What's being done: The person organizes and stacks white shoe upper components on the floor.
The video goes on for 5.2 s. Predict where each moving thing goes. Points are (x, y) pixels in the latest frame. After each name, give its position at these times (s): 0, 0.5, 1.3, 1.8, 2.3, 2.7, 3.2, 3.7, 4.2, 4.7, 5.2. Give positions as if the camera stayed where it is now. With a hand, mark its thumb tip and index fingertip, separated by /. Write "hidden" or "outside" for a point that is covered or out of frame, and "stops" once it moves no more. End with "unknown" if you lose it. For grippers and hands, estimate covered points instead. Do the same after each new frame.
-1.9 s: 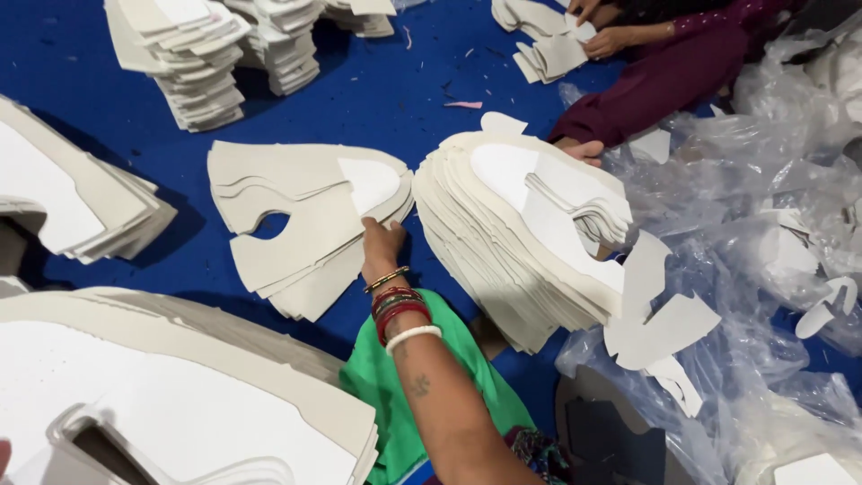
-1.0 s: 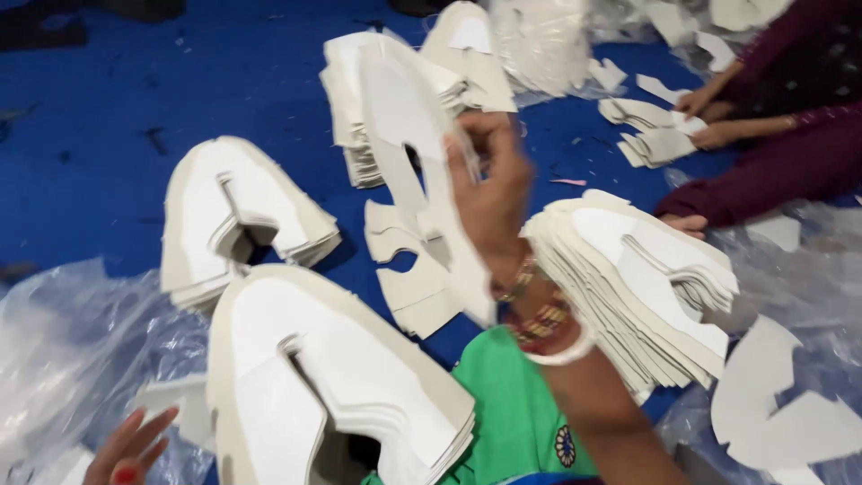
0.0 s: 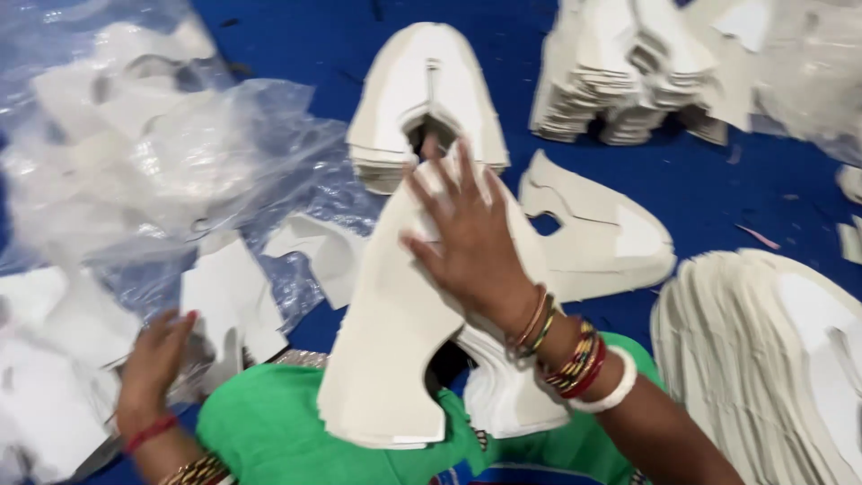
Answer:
beige shoe upper with white toe patch: (438, 296) (455, 285) stops
white curved side panel: (226, 303) (226, 303) (229, 308) (173, 279) (340, 268) (432, 317) (398, 305) (409, 312) (423, 314) (420, 314) (417, 322)
left hand: (187, 317)/(171, 310) (231, 299)/(193, 279) (213, 275)/(201, 269) (155, 252)/(81, 225) (302, 283)/(291, 249) (393, 290)/(390, 261) (362, 288)/(357, 259) (389, 295)/(370, 263) (402, 303)/(375, 252) stops
right hand: (411, 230)/(417, 168) (407, 254)/(403, 197) (241, 269)/(251, 235) (238, 282)/(249, 233) (435, 267)/(420, 222) (471, 240)/(468, 200) (471, 257)/(506, 205) (470, 258)/(495, 210) (470, 256)/(495, 209) (470, 255)/(496, 203) (480, 264)/(482, 209)

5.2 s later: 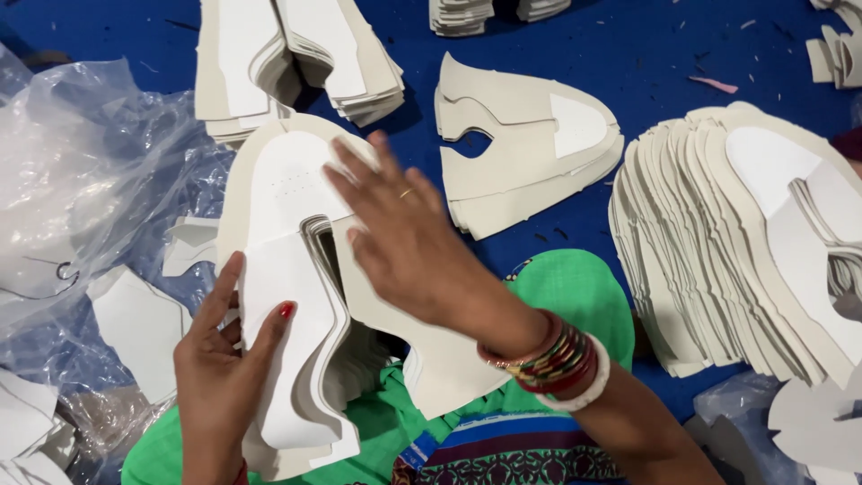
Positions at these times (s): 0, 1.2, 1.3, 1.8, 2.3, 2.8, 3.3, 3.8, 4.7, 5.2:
white curved side panel: (291, 334) (278, 338) (280, 338) (280, 335) (276, 338) (274, 370) stops
white curved side panel: (191, 242) (191, 242) (191, 242) (191, 242) (191, 242) (191, 242) (191, 242) (248, 244) (472, 293) (415, 304)
left hand: (287, 313)/(236, 256) (280, 434)/(280, 422) (283, 432)/(283, 419) (293, 430)/(293, 415) (299, 423)/(290, 414) (414, 370)/(301, 311) (227, 404)/(221, 374) (245, 239)/(230, 235) (374, 414)/(395, 385) (304, 268)/(307, 224)
right hand: (348, 238)/(327, 168) (310, 288)/(258, 245) (311, 289)/(258, 245) (310, 289)/(260, 244) (309, 286)/(256, 243) (263, 301)/(221, 235) (263, 307)/(224, 240) (249, 315)/(217, 237) (476, 297)/(460, 259) (424, 300)/(426, 260)

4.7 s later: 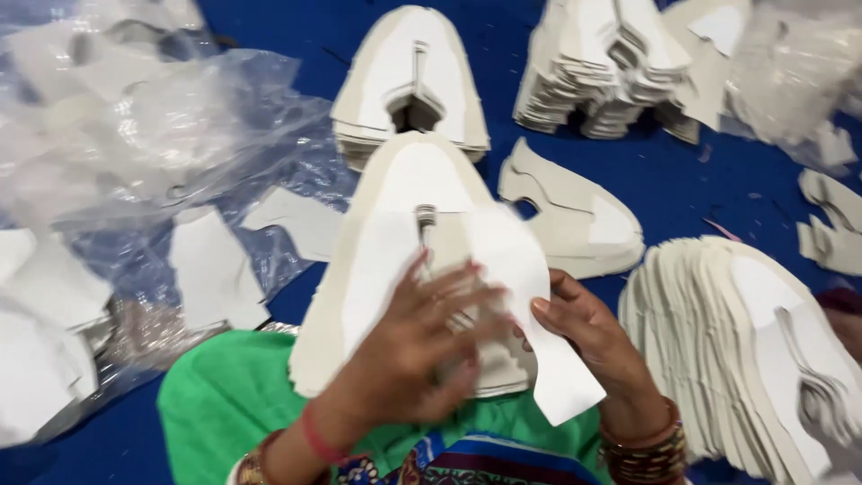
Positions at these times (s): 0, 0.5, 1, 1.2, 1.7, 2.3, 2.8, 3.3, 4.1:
white curved side panel: (528, 303) (480, 298) (471, 300) (471, 297) (466, 293) (464, 290) (465, 287) (459, 285) (469, 283)
left hand: (463, 348)/(501, 319) (413, 242)/(430, 211) (411, 250)/(435, 220) (412, 250)/(437, 220) (413, 248)/(434, 214) (415, 246)/(438, 213) (419, 249)/(440, 219) (439, 262)/(439, 205) (435, 260)/(431, 219)
right hand: (536, 303)/(521, 278) (490, 297)/(490, 274) (482, 300)/(484, 274) (482, 298)/(485, 273) (479, 296)/(487, 263) (479, 293)/(488, 259) (479, 295)/(493, 247) (475, 292)/(480, 257) (491, 362)/(481, 344)

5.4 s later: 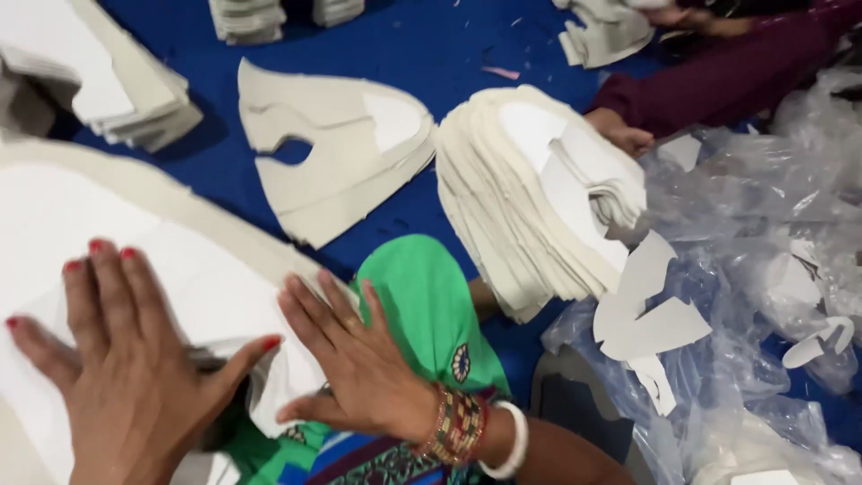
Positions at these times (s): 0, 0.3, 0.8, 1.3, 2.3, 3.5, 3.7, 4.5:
beige shoe upper with white toe patch: (330, 145) (330, 145) (331, 160) (329, 63) (57, 393) (80, 337) stops
left hand: (265, 350)/(120, 258) (253, 344)/(114, 255) (150, 381)/(97, 317) outside (156, 466)/outside outside outside outside
right hand: (279, 415)/(288, 294) (269, 408)/(253, 299) (372, 161)/(411, 172) (341, 51)/(357, 45) (175, 428)/(119, 246) (306, 285)/(310, 208) (309, 287)/(314, 209) outside

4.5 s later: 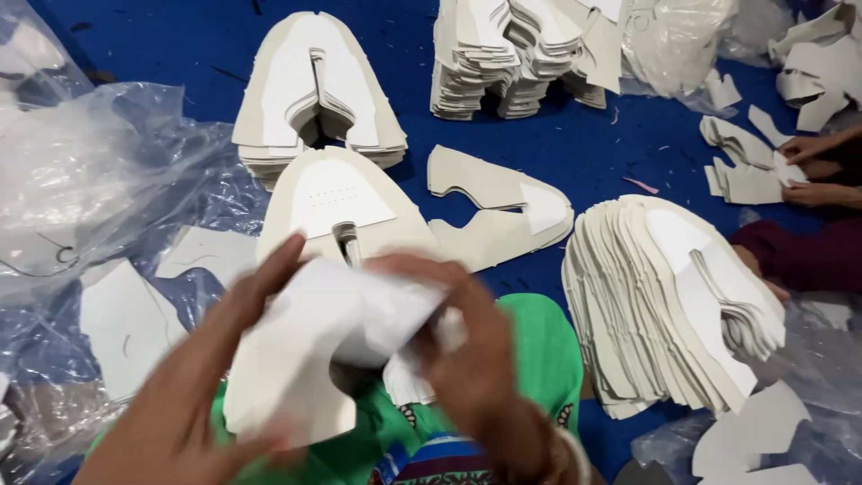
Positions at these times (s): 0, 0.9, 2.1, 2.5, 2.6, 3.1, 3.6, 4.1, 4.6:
white curved side panel: (377, 310) (413, 273) (402, 258) (408, 268) stops
left hand: (266, 310)/(265, 228) (334, 251)/(357, 213) (387, 291)/(368, 219) (378, 286)/(361, 218) (377, 283)/(362, 217) (385, 289)/(367, 221) (390, 283)/(372, 217) (218, 216)/(224, 180) (159, 293)/(98, 283)
right hand: (387, 331)/(387, 269) (422, 257)/(427, 239) (406, 270)/(423, 221) (456, 351)/(442, 325) (458, 359)/(445, 333) (452, 360)/(446, 334) (391, 311)/(416, 254) (380, 284)/(384, 218) (386, 290)/(392, 228)

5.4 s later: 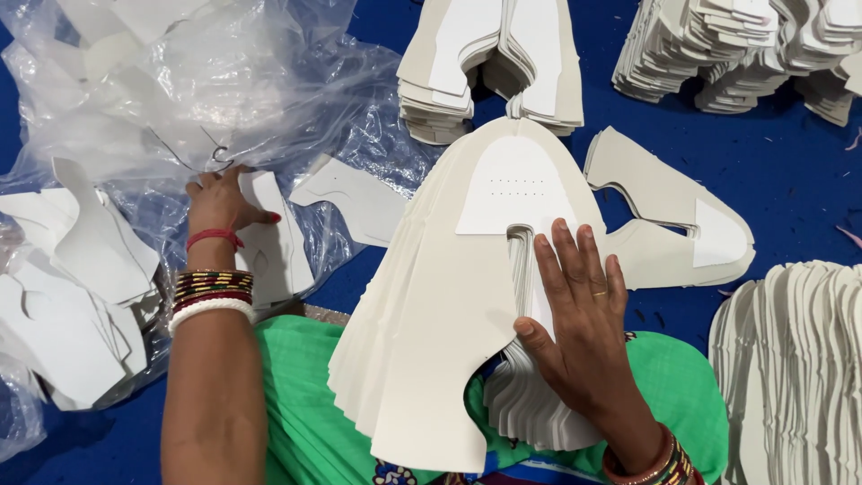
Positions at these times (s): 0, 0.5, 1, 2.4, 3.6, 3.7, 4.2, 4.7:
white curved side panel: (267, 236) (271, 234) (269, 234) (239, 291) (325, 285) (386, 313) (472, 335) (462, 315)
left hand: (278, 221)/(240, 170) (275, 217)/(246, 174) (274, 219)/(243, 190) (97, 191)/(221, 135) (250, 303)/(242, 248) (284, 318)/(281, 261) (397, 310)/(392, 264) (400, 310)/(392, 268)
right hand: (517, 324)/(542, 243) (517, 320)/(544, 241) (518, 317)/(544, 239) (585, 297)/(549, 237) (500, 351)/(605, 270) (500, 352)/(605, 272) (539, 243)/(541, 188) (522, 251)/(513, 198)

